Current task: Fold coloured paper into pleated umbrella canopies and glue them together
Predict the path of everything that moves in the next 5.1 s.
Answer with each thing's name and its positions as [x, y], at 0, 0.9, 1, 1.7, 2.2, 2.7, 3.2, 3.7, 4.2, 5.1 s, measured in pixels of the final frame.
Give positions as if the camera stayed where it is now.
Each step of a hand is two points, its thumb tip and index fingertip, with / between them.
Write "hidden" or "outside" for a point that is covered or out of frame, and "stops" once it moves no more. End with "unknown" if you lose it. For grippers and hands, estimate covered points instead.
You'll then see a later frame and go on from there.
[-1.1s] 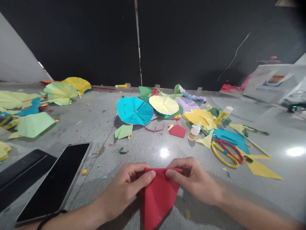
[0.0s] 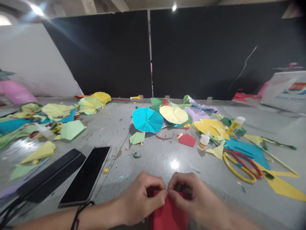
red and green pleated paper canopy: [168, 213] [171, 182] [170, 179] [173, 185] [173, 197] [173, 204] [175, 199] [174, 193] [175, 193] [176, 197]
left hand: [168, 196]/[159, 207] [169, 178]/[166, 185] [167, 174]/[162, 185] [170, 182]/[167, 193] [171, 187]/[169, 202] [170, 185]/[164, 203] [168, 179]/[165, 202] [164, 173]/[165, 189] [172, 184]/[172, 202] [170, 180]/[168, 206]
right hand: [170, 194]/[168, 199] [181, 164]/[184, 176] [181, 162]/[182, 173] [178, 171]/[179, 178] [177, 192]/[175, 187] [173, 189]/[175, 192] [182, 189]/[172, 186] [188, 202]/[164, 182] [171, 188]/[176, 197] [171, 189]/[177, 208]

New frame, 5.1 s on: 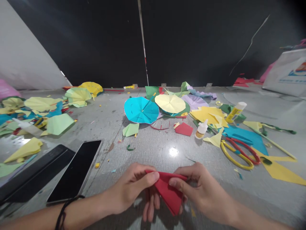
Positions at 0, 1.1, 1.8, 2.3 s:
red and green pleated paper canopy: [169, 190] [167, 182] [163, 180] [165, 179]
left hand: [162, 173]/[161, 199] [159, 172]/[167, 207] [160, 169]/[167, 197] [162, 168]/[167, 191]
right hand: [164, 182]/[171, 200] [174, 180]/[162, 174] [182, 183]/[161, 173] [174, 197]/[160, 171]

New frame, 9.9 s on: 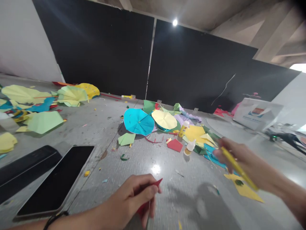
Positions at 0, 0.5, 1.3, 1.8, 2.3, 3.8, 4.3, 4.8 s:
red and green pleated paper canopy: [151, 192] [141, 187] [139, 197] [137, 198] [136, 197] [146, 190] [144, 185] [151, 181]
scissors with red and yellow handles: [232, 162] [181, 181] [177, 191] [177, 191] [177, 191] [182, 163] [183, 160] [184, 163]
left hand: [161, 185]/[159, 198] [152, 182]/[160, 184] [154, 194]/[162, 204] [154, 189]/[160, 205] [154, 189]/[158, 205] [151, 186]/[159, 191] [151, 168]/[153, 173] unknown
right hand: [212, 149]/[218, 156] [173, 190]/[181, 178] [169, 206]/[177, 194] [169, 205]/[176, 194] [169, 205]/[178, 197] [183, 164]/[184, 159] [184, 165]/[184, 160] [159, 211]/[151, 194]

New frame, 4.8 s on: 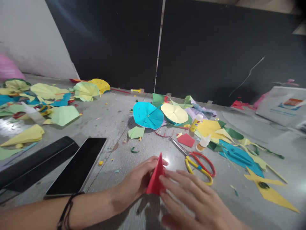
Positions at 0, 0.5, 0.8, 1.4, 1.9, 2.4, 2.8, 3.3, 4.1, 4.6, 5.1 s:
red and green pleated paper canopy: [162, 177] [168, 174] [167, 168] [167, 171] [167, 162] [172, 172] [166, 168] [167, 192] [165, 209] [165, 209] [166, 181]
right hand: [171, 208]/[162, 190] [174, 188]/[169, 172] [180, 182]/[175, 166] [173, 191]/[170, 166] [190, 155]/[182, 161] [188, 160]/[183, 172] [176, 202]/[164, 179] [180, 195]/[165, 194] [181, 223]/[164, 225] outside/[166, 229] [181, 186]/[176, 185]

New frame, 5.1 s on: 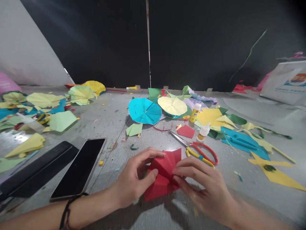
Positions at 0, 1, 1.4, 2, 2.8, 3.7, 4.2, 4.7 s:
red and green pleated paper canopy: [164, 174] [165, 172] [166, 169] [165, 167] [173, 163] [173, 174] [174, 177] [171, 173]
left hand: [159, 170]/[167, 159] [165, 175]/[159, 173] [166, 180]/[159, 174] [165, 174]/[160, 170] [153, 150]/[151, 154] [167, 204]/[164, 196] [177, 226]/[176, 191] [174, 207]/[179, 187]
right hand: [180, 177]/[173, 177] [172, 175]/[173, 168] [173, 176]/[172, 167] [174, 171]/[171, 160] [189, 155]/[184, 145] [187, 158]/[181, 149] [190, 155]/[179, 145] [199, 180]/[171, 167]

